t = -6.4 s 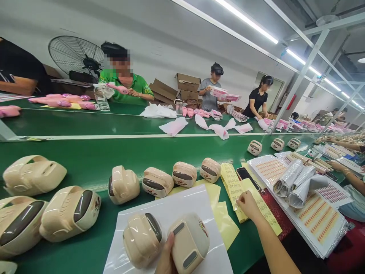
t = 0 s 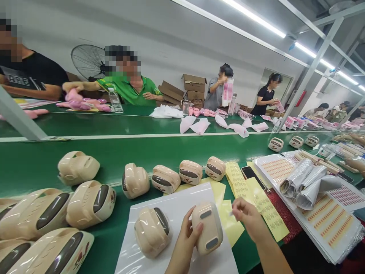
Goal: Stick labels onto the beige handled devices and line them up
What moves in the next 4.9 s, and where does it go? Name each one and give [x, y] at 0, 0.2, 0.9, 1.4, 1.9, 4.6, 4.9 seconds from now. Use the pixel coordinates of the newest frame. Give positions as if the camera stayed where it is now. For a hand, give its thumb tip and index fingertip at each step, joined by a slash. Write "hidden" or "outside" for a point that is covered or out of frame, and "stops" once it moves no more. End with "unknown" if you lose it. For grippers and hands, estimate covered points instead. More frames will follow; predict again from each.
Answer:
beige handled device: [207, 227] [205, 228] [199, 228] [168, 268] [95, 252] [111, 230] [111, 230]
beige handled device: [78, 168] [78, 168] [78, 168] [78, 168] [78, 168] hidden [202, 237]
left hand: [199, 218]/[195, 208] [200, 219]/[194, 208] [191, 217]/[196, 207] outside/[171, 235] [93, 271]/[83, 268] unknown
right hand: [231, 209]/[234, 214] [211, 223]/[215, 228] [217, 224]/[217, 205] outside/[194, 232] [193, 246]/[202, 210] [243, 191]/[247, 194] [242, 197]/[245, 203]

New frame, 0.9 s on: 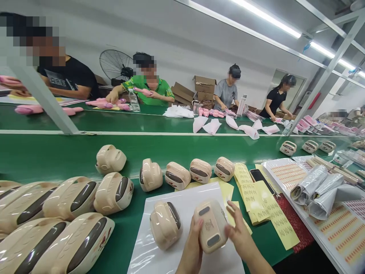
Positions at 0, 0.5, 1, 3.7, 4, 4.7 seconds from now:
beige handled device: [210, 225] [178, 264] [113, 238] [140, 217] stops
beige handled device: [111, 159] [111, 159] [111, 159] hidden [212, 235] [213, 228]
left hand: [202, 214]/[206, 205] outside/[185, 229] [116, 253]/[108, 249] unknown
right hand: [226, 224]/[226, 205] [200, 270]/[205, 228] [202, 243]/[212, 208] [251, 194]/[255, 197] [252, 200]/[254, 206] [217, 219]/[221, 225]

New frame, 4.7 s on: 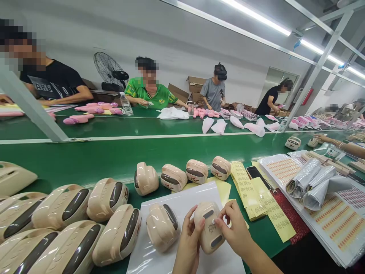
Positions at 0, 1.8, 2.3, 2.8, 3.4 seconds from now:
beige handled device: [209, 227] hidden [227, 191] stops
beige handled device: [221, 167] [212, 206] [207, 219] [203, 231] [211, 227]
right hand: [214, 217]/[218, 223] [222, 183]/[224, 174] [247, 190]/[251, 193] [245, 192]/[251, 196] [213, 219]/[218, 223]

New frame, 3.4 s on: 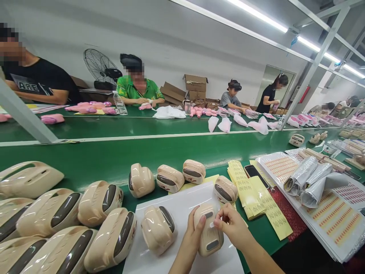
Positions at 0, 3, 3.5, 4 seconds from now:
beige handled device: [209, 228] [221, 165] stops
beige handled device: [194, 171] hidden hidden [196, 231]
right hand: [211, 220]/[216, 224] [251, 182]/[253, 188] stops

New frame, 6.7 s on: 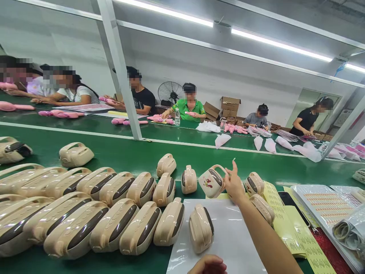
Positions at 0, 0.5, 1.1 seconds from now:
beige handled device: [212, 182] [226, 236] [234, 247]
right hand: [225, 175]/[231, 161] [245, 212]/[250, 195] [242, 240]/[243, 247]

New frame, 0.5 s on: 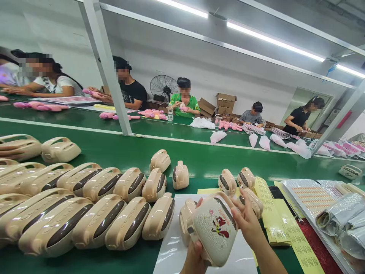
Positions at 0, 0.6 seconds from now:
beige handled device: [215, 228] [223, 239]
right hand: [234, 205]/[240, 189] [229, 232]/[231, 238]

